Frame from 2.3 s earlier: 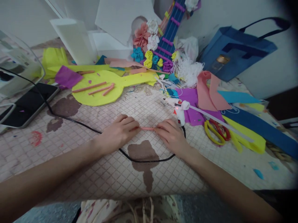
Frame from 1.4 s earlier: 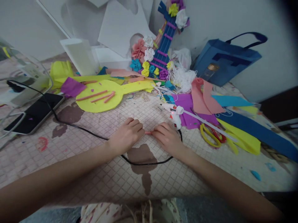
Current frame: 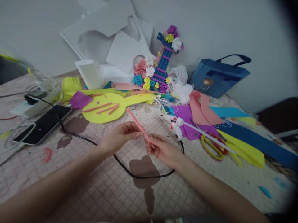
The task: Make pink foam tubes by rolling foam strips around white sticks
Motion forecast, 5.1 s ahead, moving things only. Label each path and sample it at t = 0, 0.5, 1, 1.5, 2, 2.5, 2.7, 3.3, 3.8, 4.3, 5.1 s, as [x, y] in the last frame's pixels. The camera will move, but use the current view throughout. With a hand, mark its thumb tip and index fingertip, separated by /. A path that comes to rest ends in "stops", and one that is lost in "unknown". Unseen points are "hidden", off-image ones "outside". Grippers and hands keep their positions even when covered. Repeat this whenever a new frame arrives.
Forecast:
pink foam tube: [139, 126] [142, 132] [140, 132] [140, 133] [142, 137] [142, 138] [143, 139] [144, 143] stops
left hand: [142, 135]/[142, 131] [144, 135]/[142, 136] [142, 133]/[138, 134] [142, 134]/[138, 135] [144, 138]/[142, 139] [144, 139]/[142, 140] [144, 140]/[143, 141] stops
right hand: [148, 138]/[152, 144] [149, 139]/[140, 147] [145, 148]/[142, 146] [154, 140]/[157, 148] [154, 145]/[143, 133] [152, 150]/[140, 135] [154, 150]/[141, 132] [155, 152]/[143, 132] [146, 154]/[142, 132] [154, 146]/[147, 131] [151, 154]/[142, 132]

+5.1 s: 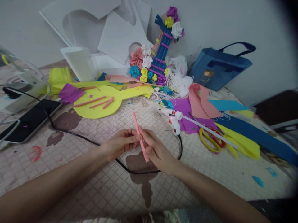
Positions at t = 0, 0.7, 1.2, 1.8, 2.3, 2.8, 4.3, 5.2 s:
pink foam tube: [141, 137] [138, 131] [138, 131] [138, 131] [140, 133] [138, 135] [130, 128] [130, 134]
white hot glue gun: [173, 117] [173, 117] [173, 117] [173, 117] [173, 117] [173, 117] [172, 116] [160, 127]
left hand: [141, 137]/[141, 138] [140, 134]/[136, 134] [138, 133]/[136, 134] [138, 132]/[136, 133] [140, 136]/[139, 136] [138, 136]/[137, 136] [131, 128]/[128, 131] [134, 135]/[129, 136]

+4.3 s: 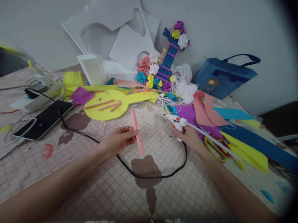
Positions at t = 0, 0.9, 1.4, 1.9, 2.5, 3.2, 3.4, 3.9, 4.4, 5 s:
pink foam tube: [137, 132] [137, 138] [138, 142] [137, 141] [137, 142] [136, 142] [136, 145] [135, 142] [135, 141] [135, 137]
white hot glue gun: [177, 122] [166, 132] [168, 128] [168, 133] [168, 134] [168, 134] [170, 129] [171, 133] [168, 136] [165, 147]
left hand: [139, 132]/[135, 135] [141, 139]/[135, 140] [142, 143]/[136, 143] [141, 142]/[135, 143] [141, 143]/[135, 144] [139, 143]/[134, 144] [139, 147]/[135, 146] [139, 144]/[134, 143] [138, 143]/[134, 143] [137, 140]/[134, 140]
right hand: [173, 129]/[175, 131] [165, 142]/[163, 142] [166, 139]/[169, 143] [166, 143]/[167, 145] [166, 143]/[168, 148] [166, 144]/[165, 145] [166, 140]/[167, 142] [167, 144]/[167, 145] [165, 148]/[162, 144] [164, 158]/[169, 160]

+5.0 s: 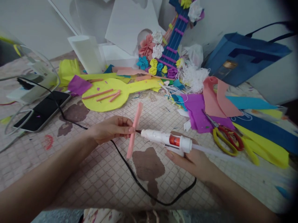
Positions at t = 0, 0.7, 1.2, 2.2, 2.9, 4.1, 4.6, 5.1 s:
pink foam tube: [134, 129] [133, 127] [132, 125] [131, 123] [135, 123] [135, 120] [137, 123] [140, 126]
white hot glue gun: [168, 141] [163, 152] [163, 152] [163, 157] [184, 111] [185, 115] stops
left hand: [137, 132]/[134, 132] [134, 129]/[131, 129] [134, 127]/[131, 127] [132, 125]/[130, 124] [136, 124]/[134, 125] [136, 120]/[136, 122] [138, 124]/[138, 126] [141, 126]/[140, 127]
right hand: [167, 152]/[173, 155] [165, 163]/[174, 164] [164, 163]/[174, 164] [165, 170]/[175, 170] [186, 118]/[184, 120] [154, 158]/[150, 130] [141, 155]/[138, 124] [161, 138]/[145, 122]

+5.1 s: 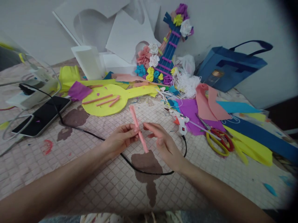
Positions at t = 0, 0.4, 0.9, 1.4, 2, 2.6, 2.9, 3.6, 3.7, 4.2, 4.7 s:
pink foam tube: [139, 129] [140, 132] [141, 135] [143, 145] [144, 154] [140, 149] [141, 147] [137, 137] [138, 137] [137, 130] [137, 130]
left hand: [140, 130]/[139, 131] [141, 134]/[140, 133] [142, 135]/[142, 134] [145, 144]/[146, 142] [146, 154]/[144, 154] [142, 146]/[144, 143] [142, 145]/[143, 144] [139, 135]/[138, 137] [139, 135]/[139, 136] [138, 130]/[137, 129] [139, 129]/[137, 130]
right hand: [159, 140]/[144, 125] [162, 127]/[157, 142] [150, 155]/[141, 128] [150, 136]/[150, 123] [160, 123]/[157, 120] [150, 144]/[144, 126] [156, 144]/[150, 122] [154, 178]/[137, 149] [160, 172]/[143, 144] [156, 151]/[145, 136] [148, 162]/[140, 137]

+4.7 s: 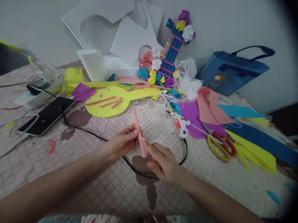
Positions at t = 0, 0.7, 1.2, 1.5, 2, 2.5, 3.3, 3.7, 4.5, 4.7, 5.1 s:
pink foam tube: [139, 132] [142, 133] [142, 131] [141, 132] [140, 130] [124, 113] [142, 135] [146, 145] [150, 160] [149, 158] [145, 156]
left hand: [141, 131]/[139, 132] [144, 135]/[142, 134] [145, 135]/[143, 136] [143, 135]/[142, 134] [143, 133]/[141, 134] [126, 115]/[124, 117] [142, 134]/[141, 135] [148, 145]/[148, 144] [153, 157]/[151, 158] [152, 156]/[152, 156] [149, 156]/[146, 157]
right hand: [149, 164]/[142, 139] [153, 141]/[148, 150] [141, 162]/[144, 150] [146, 147]/[148, 153] [144, 148]/[147, 150] [163, 134]/[161, 142] [164, 131]/[163, 145] [158, 136]/[159, 145] [159, 132]/[157, 141] [151, 145]/[149, 139] [165, 128]/[159, 128]

